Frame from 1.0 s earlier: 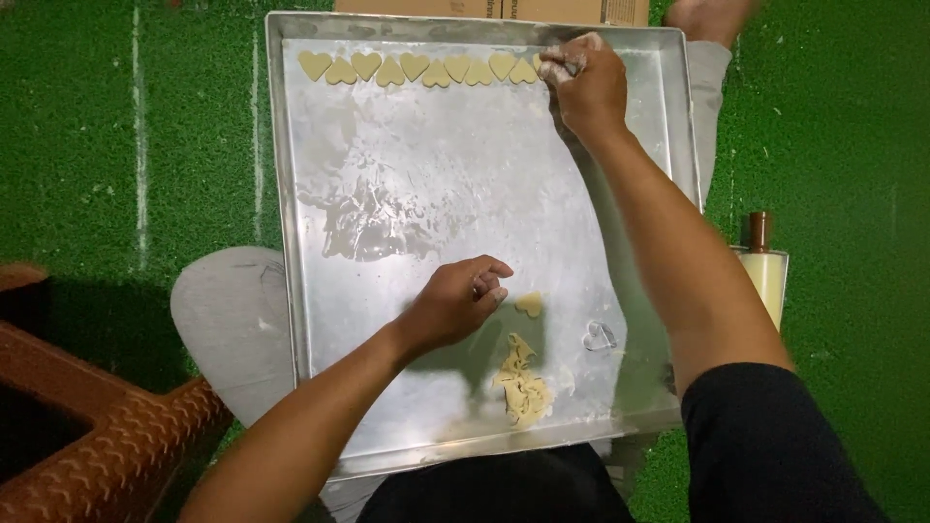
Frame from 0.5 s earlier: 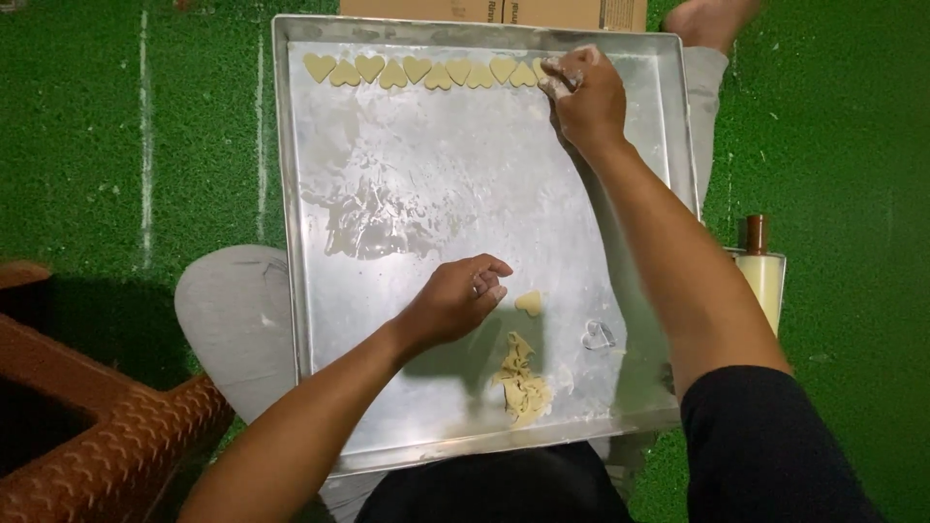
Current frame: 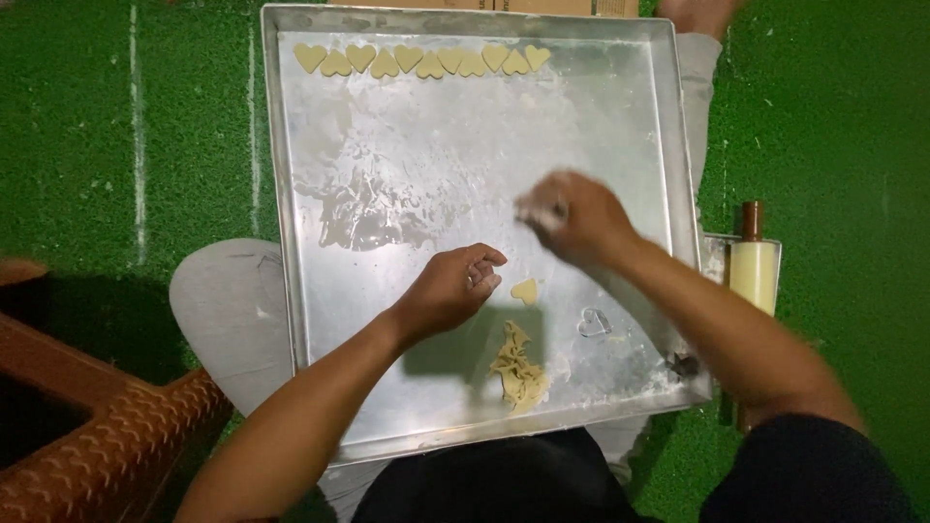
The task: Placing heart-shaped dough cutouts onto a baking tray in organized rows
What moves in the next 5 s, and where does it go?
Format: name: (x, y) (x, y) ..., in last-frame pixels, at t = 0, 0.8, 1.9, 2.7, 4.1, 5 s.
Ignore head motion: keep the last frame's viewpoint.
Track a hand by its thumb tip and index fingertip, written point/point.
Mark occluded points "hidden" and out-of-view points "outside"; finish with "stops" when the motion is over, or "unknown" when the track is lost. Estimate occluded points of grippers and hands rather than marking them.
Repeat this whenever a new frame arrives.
heart-shaped dough cutout: (525, 291) (521, 293) (520, 292) (527, 291) (526, 280) (521, 257)
left hand: (491, 279)/(500, 265) (490, 280)/(497, 265) (491, 284)/(498, 267) (498, 291)/(507, 285) (519, 289)/(514, 279) (507, 261)/(508, 249)
right hand: (526, 220)/(531, 210) (523, 299)/(533, 286) (528, 297)/(528, 289) (531, 300)/(537, 288) (526, 286)/(530, 281) (524, 262)/(522, 252)

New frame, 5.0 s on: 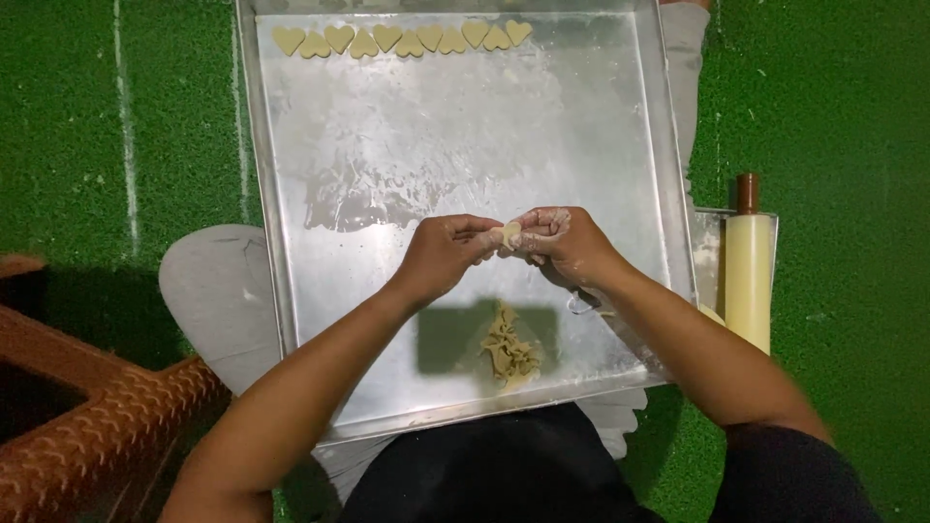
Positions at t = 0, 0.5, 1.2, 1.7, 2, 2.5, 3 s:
heart-shaped dough cutout: (509, 234) (505, 233) (502, 229) (507, 203) (550, 40) (547, 51) (544, 39)
left hand: (496, 239)/(497, 228) (493, 243)/(494, 225) (499, 246)/(493, 210) (505, 243)/(488, 198) (499, 241)/(499, 219) (496, 244)/(499, 229) (496, 246)/(499, 234)
right hand: (513, 241)/(512, 231) (510, 240)/(511, 233) (507, 235)/(509, 233) (504, 208)/(512, 198) (555, 51)/(559, 34) (550, 69)/(557, 39) (545, 51)/(553, 36)

